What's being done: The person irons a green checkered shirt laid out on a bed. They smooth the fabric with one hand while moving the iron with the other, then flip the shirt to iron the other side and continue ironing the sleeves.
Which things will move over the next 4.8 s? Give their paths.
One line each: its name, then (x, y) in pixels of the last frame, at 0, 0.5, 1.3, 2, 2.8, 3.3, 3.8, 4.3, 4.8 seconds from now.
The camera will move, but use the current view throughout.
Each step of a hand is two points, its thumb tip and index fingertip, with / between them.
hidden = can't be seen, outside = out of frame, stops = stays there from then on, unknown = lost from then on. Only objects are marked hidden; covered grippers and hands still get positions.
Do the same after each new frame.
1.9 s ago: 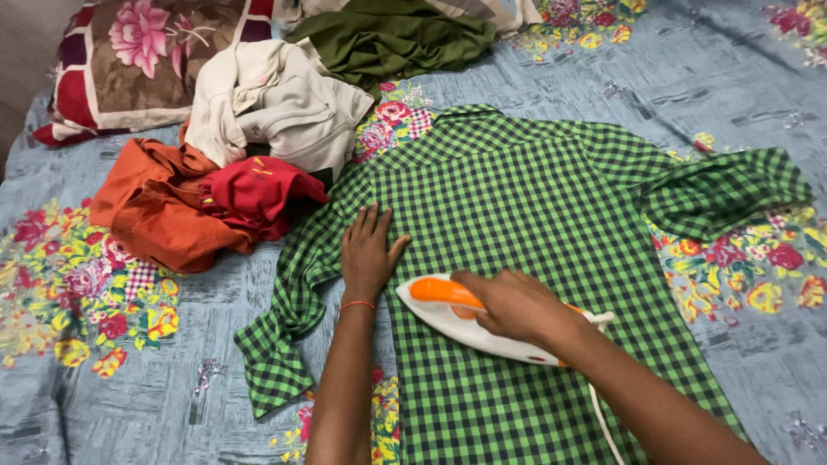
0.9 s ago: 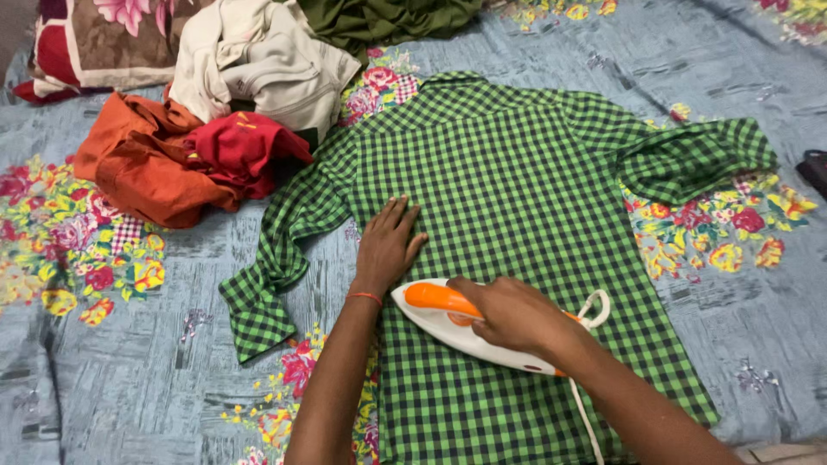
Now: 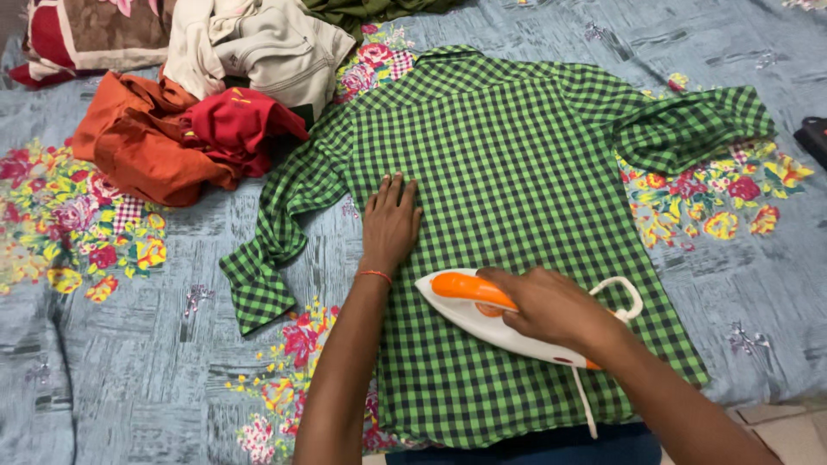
white and orange iron: (507, 316) (492, 387) (598, 229) (575, 235) (567, 220) (618, 217) (593, 190) (525, 150) (534, 119)
left hand: (419, 208)/(412, 180) (428, 215)/(411, 186) (503, 250)/(495, 234) (750, 453)/(715, 417) (514, 205)/(500, 169) (513, 203)/(499, 172) (512, 202)/(500, 163) (480, 129)/(479, 102) (487, 133)/(479, 104)
right hand: (503, 314)/(472, 265) (497, 409)/(455, 365) (605, 219)/(618, 179) (574, 224)/(562, 195) (563, 193)/(574, 169) (619, 188)/(640, 168) (584, 154)/(608, 143) (519, 117)/(536, 106) (536, 84)/(548, 70)

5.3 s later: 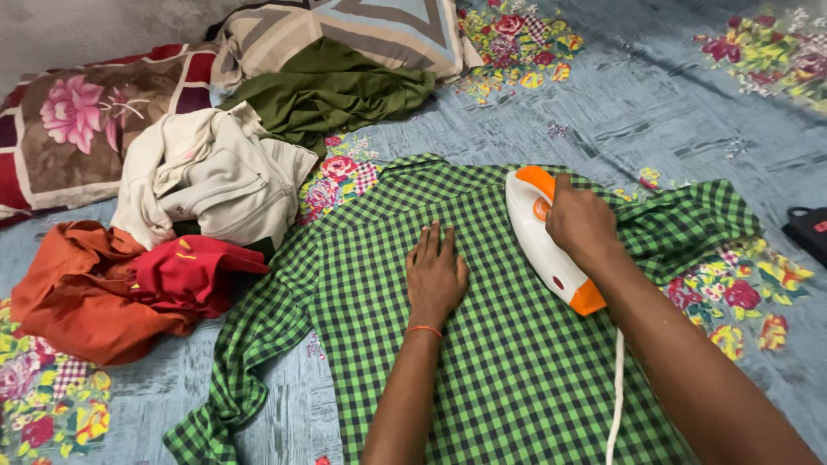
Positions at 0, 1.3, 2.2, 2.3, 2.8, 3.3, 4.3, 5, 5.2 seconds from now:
white and orange iron: (552, 239) (569, 364) (571, 393) (587, 409) (603, 424) (621, 434) outside outside outside
left hand: (459, 256)/(448, 228) (431, 331)/(400, 297) (429, 329)/(398, 298) (429, 329)/(399, 298) (426, 328)/(396, 297) (425, 328)/(396, 298) (423, 328)/(395, 299) (421, 333)/(391, 302) (410, 347)/(379, 315)
right hand: (553, 206)/(565, 183) (547, 371)/(558, 343) (575, 404)/(576, 378) (586, 427)/(586, 397) (594, 437)/(592, 404) (602, 441)/(618, 410) outside outside outside

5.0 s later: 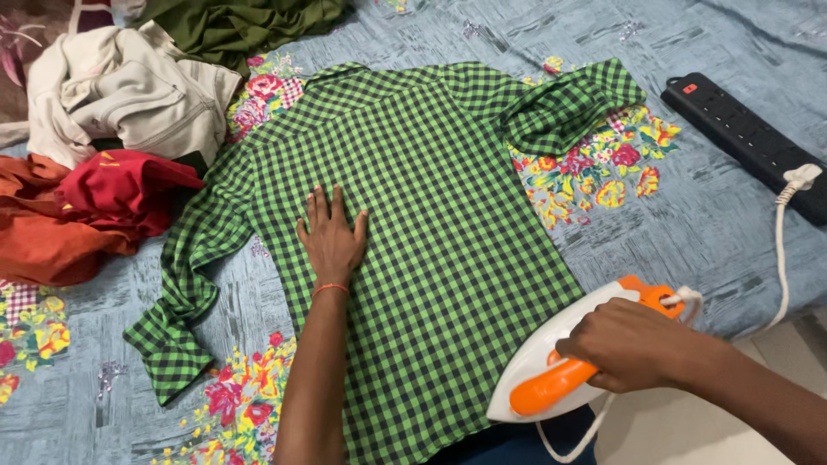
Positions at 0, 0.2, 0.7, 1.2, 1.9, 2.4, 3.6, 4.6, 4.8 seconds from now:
white and orange iron: (579, 351) (548, 341) (498, 353) (483, 380) (424, 261) (400, 199) (417, 111) (401, 125) (354, 152)
left hand: (362, 211)/(334, 188) (352, 222)/(323, 196) (324, 244)/(296, 219) (318, 245)/(289, 221) (363, 226)/(336, 196) (355, 204)/(331, 183) (349, 145)/(318, 119) (346, 144)/(316, 120) (314, 146)/(292, 123)
right hand: (601, 372)/(572, 355) (551, 355)/(538, 332) (508, 370)/(494, 356) (494, 399)/(459, 379) (403, 233)/(413, 192) (374, 165)/(390, 131) (404, 80)/(420, 58) (386, 96)/(396, 66) (331, 124)/(338, 96)

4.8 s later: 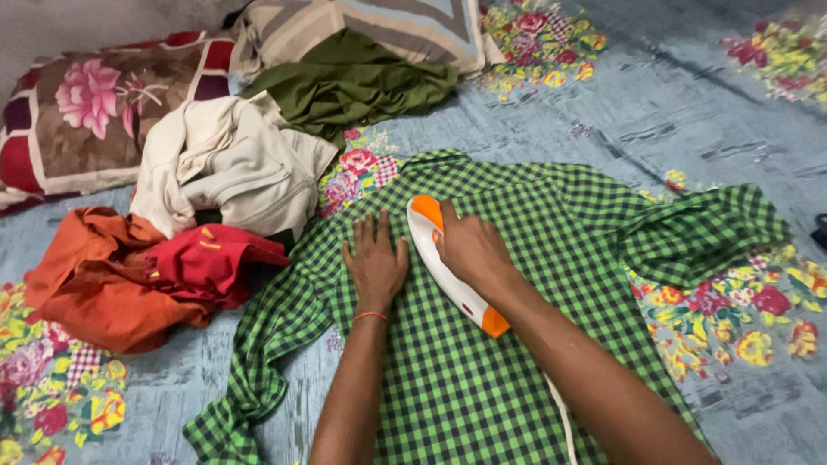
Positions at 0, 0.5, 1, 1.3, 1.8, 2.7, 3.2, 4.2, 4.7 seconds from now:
white and orange iron: (455, 265) (439, 227) (435, 242) (430, 256) (412, 251) (385, 260) (434, 292) (439, 343) (442, 363)
left hand: (402, 239)/(381, 211) (370, 242)/(351, 216) (369, 241)/(348, 215) (367, 242)/(348, 215) (357, 248)/(347, 222) (329, 269)/(321, 241) (339, 272)/(319, 245) (321, 309)/(307, 282) (322, 308)/(305, 280)
right hand: (435, 232)/(444, 199) (421, 198)/(431, 165) (416, 213)/(422, 183) (408, 228)/(416, 195) (394, 222)/(401, 187) (367, 240)/(364, 199) (418, 285)/(410, 259) (429, 342)/(416, 325) (425, 361)/(420, 340)

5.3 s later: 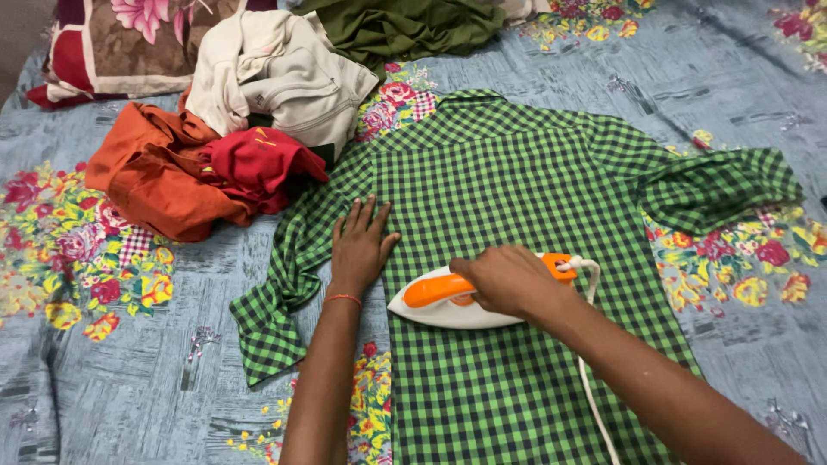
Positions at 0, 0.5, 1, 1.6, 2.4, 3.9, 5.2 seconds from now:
white and orange iron: (478, 293) (493, 353) (512, 357) outside (569, 333) (661, 364) (629, 300)
left hand: (397, 234)/(386, 203) (398, 234)/(387, 206) (419, 246)/(415, 214) (449, 272)/(437, 239) (458, 267)/(442, 235) (562, 275)/(559, 240) (548, 270)/(548, 236)
right hand: (470, 291)/(465, 274) (482, 357)/(478, 335) (498, 346)/(488, 327) outside/(516, 453) (553, 321)/(555, 306) (641, 324)/(659, 283) (610, 262)/(626, 233)

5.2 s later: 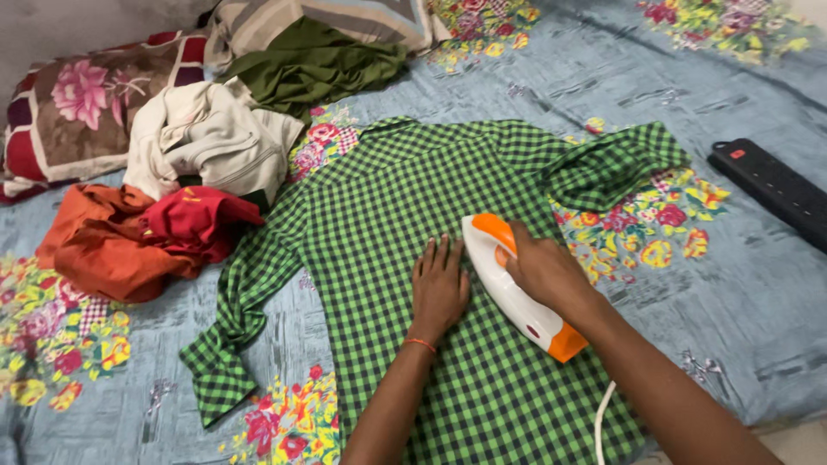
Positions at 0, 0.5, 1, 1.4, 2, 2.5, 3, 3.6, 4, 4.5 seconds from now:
white and orange iron: (519, 285) (642, 339) (699, 201) (688, 209) (654, 228) stops
green checkered shirt: (446, 282) (446, 282) (446, 282) (446, 282) (446, 282) (446, 282) (419, 253) (422, 261) (438, 307) (453, 321)
left hand: (465, 272)/(458, 240) (486, 281)/(479, 258) (697, 262)/(702, 226) (677, 280)/(685, 242) (585, 319)/(584, 292) (414, 245)/(415, 232) (303, 195)/(284, 181) (329, 190)/(310, 173) (433, 244)/(405, 202) (395, 221)/(400, 204)
right hand: (504, 254)/(518, 227) (626, 300)/(646, 271) (672, 246)/(712, 232) (656, 255)/(694, 243) (585, 305)/(589, 291) (470, 237)/(465, 226) (486, 157)/(498, 134) (467, 172)/(469, 158) (409, 193)/(402, 168) (512, 194)/(499, 195)

